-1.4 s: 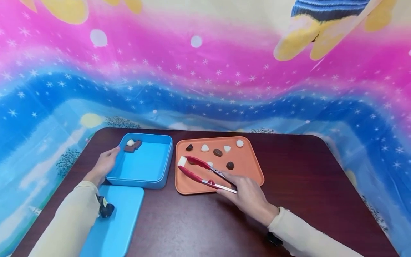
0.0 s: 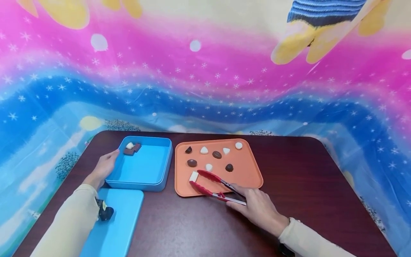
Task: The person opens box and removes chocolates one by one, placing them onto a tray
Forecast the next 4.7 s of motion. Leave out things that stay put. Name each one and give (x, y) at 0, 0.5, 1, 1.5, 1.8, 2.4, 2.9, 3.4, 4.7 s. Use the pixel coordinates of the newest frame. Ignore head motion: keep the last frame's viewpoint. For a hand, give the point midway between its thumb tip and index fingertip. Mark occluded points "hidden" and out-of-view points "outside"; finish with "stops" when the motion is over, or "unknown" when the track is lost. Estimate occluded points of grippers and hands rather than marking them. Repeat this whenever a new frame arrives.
red-tipped metal tongs: (220, 188) (220, 187) (208, 172) (190, 162) (178, 161) (166, 159) (161, 155) (157, 152) (155, 152)
right hand: (230, 195) (230, 192) (216, 176) (197, 170) (185, 168) (173, 165) (167, 159) (164, 156) (162, 156)

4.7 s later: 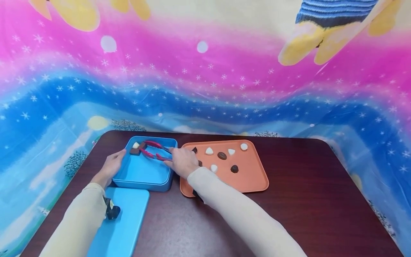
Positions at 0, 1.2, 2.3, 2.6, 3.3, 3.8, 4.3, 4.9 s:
red-tipped metal tongs: (161, 152) (170, 154) (203, 167) (212, 170) (236, 175) (249, 174) (261, 171) (268, 172)
brown rectangular chocolate: (143, 146) (146, 144) (174, 152) (182, 154) (208, 156) (221, 156) (233, 153) (243, 154)
right hand: (168, 156) (180, 161) (214, 174) (222, 177) (247, 182) (259, 181) (271, 180) (277, 181)

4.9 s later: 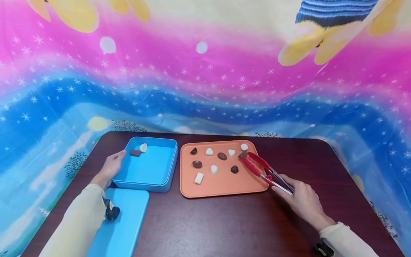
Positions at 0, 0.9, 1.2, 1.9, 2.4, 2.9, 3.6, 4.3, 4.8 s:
red-tipped metal tongs: (268, 173) (265, 171) (261, 171) (240, 168) (223, 166) (198, 166) (170, 162) (158, 159) (153, 160)
right hand: (278, 181) (274, 178) (269, 177) (247, 174) (229, 173) (205, 171) (177, 167) (164, 162) (161, 165)

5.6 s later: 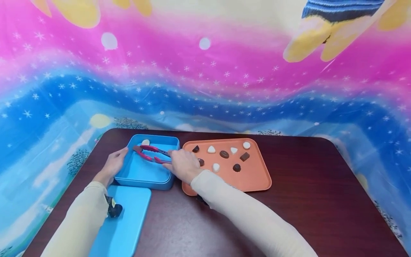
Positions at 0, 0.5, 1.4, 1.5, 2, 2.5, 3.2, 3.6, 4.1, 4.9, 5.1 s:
red-tipped metal tongs: (159, 156) (163, 156) (180, 161) (181, 161) (195, 162) (211, 167) (233, 179) (242, 184) (249, 187) (253, 185) (251, 184)
brown rectangular chocolate: (137, 148) (138, 148) (151, 150) (152, 150) (166, 151) (180, 154) (200, 163) (209, 171) (215, 177) (217, 180) (217, 180)
right hand: (167, 162) (171, 161) (187, 167) (190, 167) (204, 168) (221, 174) (246, 185) (257, 191) (263, 193) (263, 189) (261, 187)

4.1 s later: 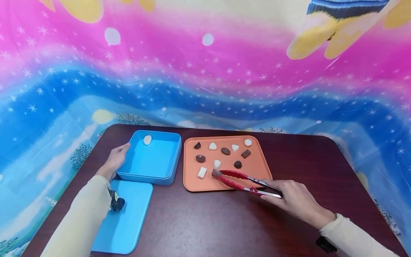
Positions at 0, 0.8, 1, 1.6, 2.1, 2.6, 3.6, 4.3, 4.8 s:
red-tipped metal tongs: (250, 184) (254, 182) (252, 181) (234, 172) (216, 167) (201, 162) (172, 157) (165, 150) (161, 149)
right hand: (264, 190) (264, 186) (262, 184) (243, 178) (224, 171) (208, 172) (177, 161) (171, 152) (168, 156)

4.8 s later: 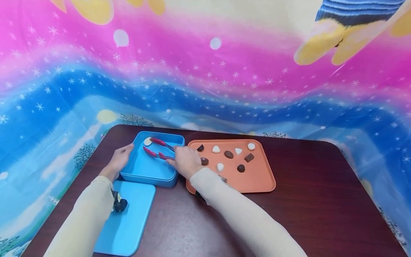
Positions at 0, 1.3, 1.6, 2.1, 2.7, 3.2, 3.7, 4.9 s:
red-tipped metal tongs: (164, 151) (166, 151) (167, 151) (177, 156) (188, 161) (199, 166) (215, 170) (252, 185)
white oval chocolate: (148, 141) (146, 140) (145, 138) (151, 142) (161, 145) (172, 150) (187, 153) (221, 166)
right hand: (172, 157) (173, 157) (174, 156) (184, 161) (197, 167) (209, 173) (225, 177) (264, 193)

